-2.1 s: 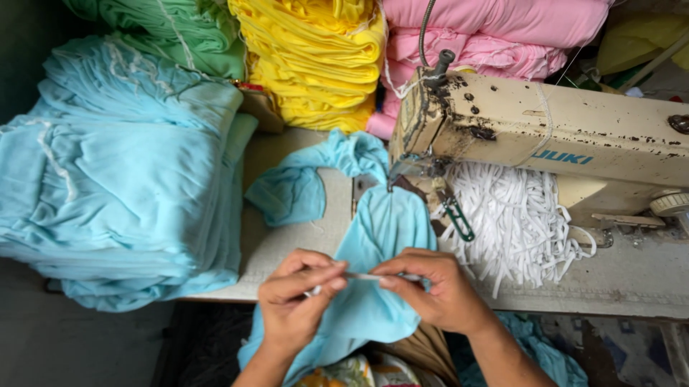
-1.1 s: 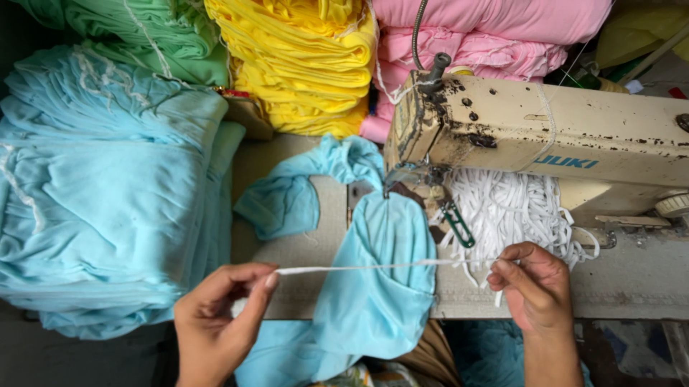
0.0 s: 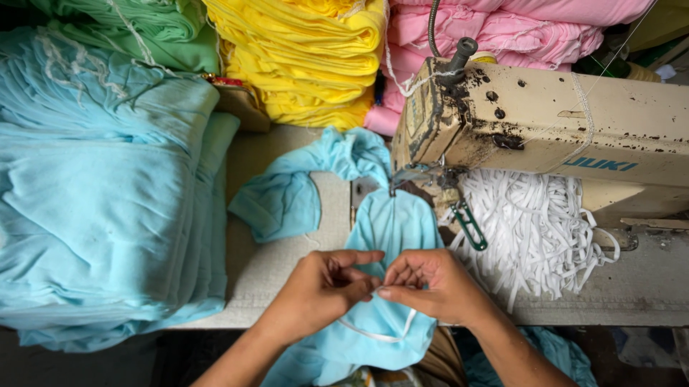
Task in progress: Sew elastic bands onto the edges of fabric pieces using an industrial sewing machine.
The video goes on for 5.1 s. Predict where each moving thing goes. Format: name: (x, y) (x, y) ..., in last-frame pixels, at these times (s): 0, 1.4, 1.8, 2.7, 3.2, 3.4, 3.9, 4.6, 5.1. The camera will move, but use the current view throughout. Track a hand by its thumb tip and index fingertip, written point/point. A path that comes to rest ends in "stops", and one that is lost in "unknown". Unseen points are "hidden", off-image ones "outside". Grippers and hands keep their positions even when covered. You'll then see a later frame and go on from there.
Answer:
light blue fabric piece: (388, 242) (392, 287) (388, 284) (406, 294) (401, 287) (374, 281) (362, 265) (370, 238) (291, 232)
white elastic strip: (382, 336) (388, 278) (389, 256) (406, 236) (416, 225) (409, 222) (393, 225) (374, 208) (382, 232)
green thread snips: (468, 225) (468, 225) (468, 225) (468, 225) (468, 225) (487, 222) (439, 213) (461, 218) (461, 218)
left hand: (381, 289)/(384, 256) (390, 221)/(388, 208) (372, 214)/(386, 211) (429, 230)/(409, 188) (424, 233)/(414, 193) (407, 227)/(411, 203) (397, 229)/(408, 216) (348, 309)/(352, 271) (371, 222)/(373, 207)
right hand: (380, 293)/(385, 286) (401, 224)/(396, 214) (424, 223)/(403, 218) (644, 220)/(642, 218) (567, 229)/(573, 226) (463, 226)/(469, 207) (437, 223)/(449, 206) (428, 266)/(421, 254) (358, 324)/(366, 315)

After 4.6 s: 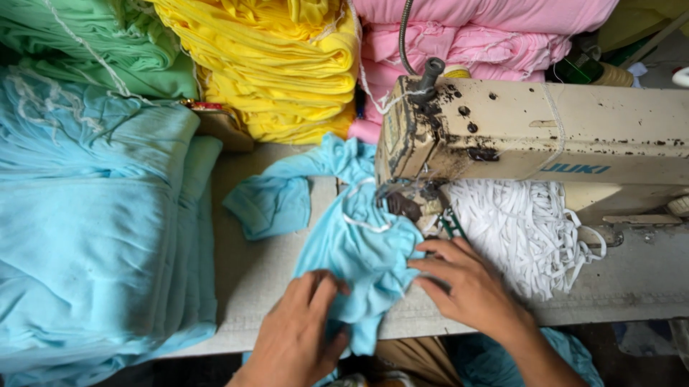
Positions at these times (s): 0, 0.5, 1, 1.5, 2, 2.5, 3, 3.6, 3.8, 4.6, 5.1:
light blue fabric piece: (361, 256) (281, 256) (310, 274) (306, 261) (299, 243) (318, 235) (315, 238) (321, 277) (322, 278) (320, 221) (332, 214)
white elastic strip: (364, 224) (374, 246) (383, 267) (351, 234) (363, 209) (362, 233) (370, 249) (380, 271) (378, 272) (366, 274) hidden
left hand: (342, 330)/(344, 291) (360, 240)/(362, 224) (374, 365)/(394, 341) (388, 327)/(361, 317) (366, 261)/(381, 241) (347, 218)/(354, 208) (372, 320)/(364, 303) (377, 381)/(388, 349) (377, 380)/(390, 347) (357, 247)/(375, 226) (339, 279)/(342, 260)
right hand: (420, 279)/(413, 267) (353, 344)/(360, 335) (395, 330)/(394, 281) (388, 331)/(373, 323) (387, 309)/(377, 309) (382, 235)/(372, 233) (365, 332)/(381, 321) (392, 340)/(390, 295) (394, 341)/(378, 319) (386, 284)/(378, 284) (372, 270)/(364, 249)

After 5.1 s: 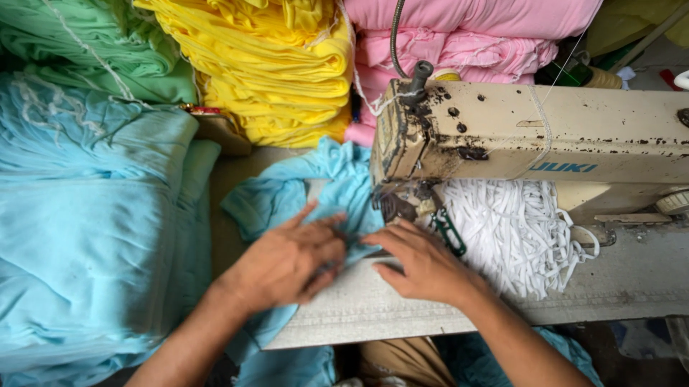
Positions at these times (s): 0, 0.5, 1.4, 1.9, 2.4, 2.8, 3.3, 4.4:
light blue fabric piece: (334, 215) (320, 241) (320, 244) (331, 215) (321, 269) (323, 268) (328, 270) (321, 218)
left hand: (341, 277)/(344, 259) (370, 309)/(366, 300) (362, 282)/(378, 264) (333, 243)/(345, 237) (388, 335)/(365, 343) (389, 355)/(370, 347) (380, 373)/(388, 357) (364, 249)/(381, 228)
right hand: (374, 269)/(365, 249) (400, 322)/(398, 336) (386, 335)/(378, 330) (381, 249)/(373, 246) (387, 371)/(383, 359) (401, 348)/(390, 342) (396, 344)/(396, 300) (391, 285)/(385, 283)

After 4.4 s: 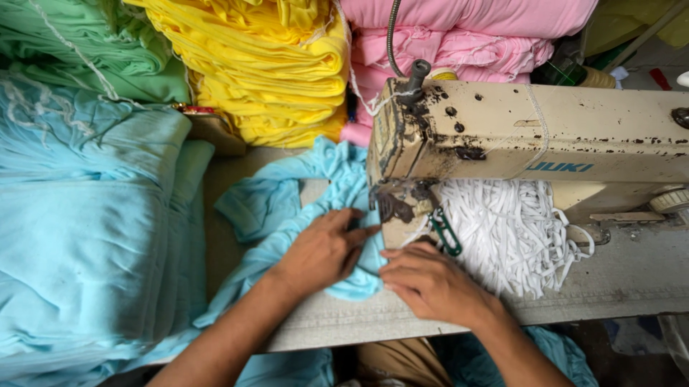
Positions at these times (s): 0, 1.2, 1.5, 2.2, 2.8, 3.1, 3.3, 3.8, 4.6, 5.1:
light blue fabric piece: (318, 215) (321, 249) (327, 226) (316, 209) (286, 219) stops
light blue fabric piece: hidden hidden hidden hidden (282, 358) (277, 347) (277, 347) outside (381, 322) (389, 315)
left hand: (362, 246)/(379, 226) (360, 282)/(387, 255) (355, 242)/(379, 225) (359, 239)/(368, 224) (301, 369)/(317, 361) (315, 347)/(310, 344) (304, 342)/(306, 341) outside (360, 255)/(366, 247) (362, 220)/(365, 209)
right hand: (388, 283)/(382, 281) (393, 360)/(391, 358) (382, 319)/(381, 318) (373, 282)/(370, 276) (343, 378)/(331, 351) (323, 351)/(309, 323) (320, 357)/(311, 321) (336, 330)/(334, 311) (407, 252)/(413, 254) (407, 226)/(426, 230)

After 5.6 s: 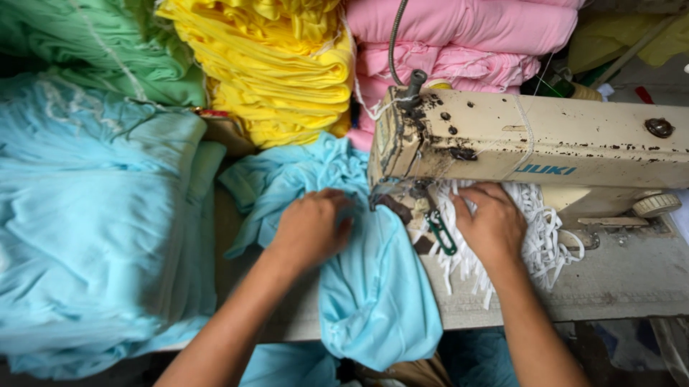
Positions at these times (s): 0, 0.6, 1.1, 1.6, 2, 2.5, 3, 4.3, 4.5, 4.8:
light blue fabric piece: (377, 285) (359, 294) (359, 294) (359, 294) (359, 294) (359, 294) (359, 294) (372, 302) (375, 305) (380, 310)
white elastic strip: hidden (361, 306) (341, 290) (366, 350) (366, 364) (384, 293) (382, 304) (375, 281) (375, 282) (400, 239)
left hand: (350, 223)/(353, 208) (296, 326)/(310, 328) (210, 305)/(200, 303) (321, 305)/(328, 283) (361, 317)/(364, 285) (371, 236)/(374, 232) (372, 241)/(368, 240) (356, 239)/(366, 242) (360, 236)/(366, 241) (386, 256)/(386, 223)
right hand: (453, 202)/(458, 196) (422, 290)/(412, 286) (464, 282)/(464, 272) (415, 305)/(408, 299) (357, 320)/(366, 314) (386, 238)/(384, 230) (384, 244)/(383, 237) (402, 248)/(383, 245) (402, 250)/(384, 245) (479, 251)/(482, 242)

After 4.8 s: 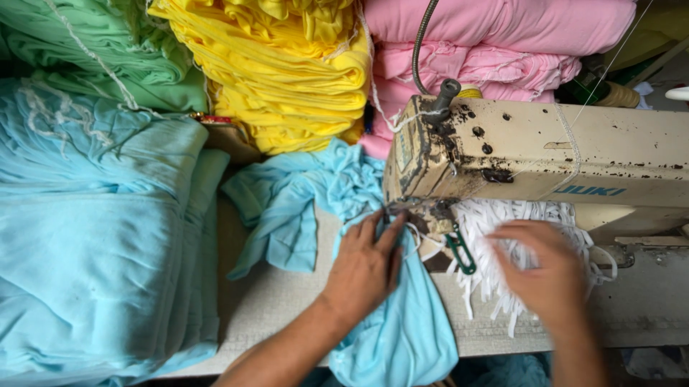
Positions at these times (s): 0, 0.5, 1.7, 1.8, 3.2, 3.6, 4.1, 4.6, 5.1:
light blue fabric piece: (396, 312) (407, 313) (363, 294) (359, 294) (333, 271) (336, 258) (337, 239) (346, 238) (345, 259)
white elastic strip: (412, 234) (415, 236) (397, 249) (395, 249) (392, 271) (363, 222) (373, 273) (360, 229) hidden
green thread snips: (459, 249) (459, 249) (426, 226) (423, 229) (471, 240) stops
left hand: (398, 252)/(398, 217) (420, 258)/(399, 215) (393, 252)/(406, 232) (386, 254)/(403, 229) (388, 381)/(402, 333) (382, 286)/(368, 281) (369, 248)/(384, 226) (341, 253)/(335, 242) (375, 252)/(372, 242)
right hand: (495, 248)/(499, 239) (633, 242)/(618, 237) (418, 238)/(422, 222) (422, 241)/(433, 232) (402, 328)/(402, 284) (392, 334)/(384, 330) (396, 281)/(389, 280) (382, 249)/(375, 229) (380, 338)/(391, 337)

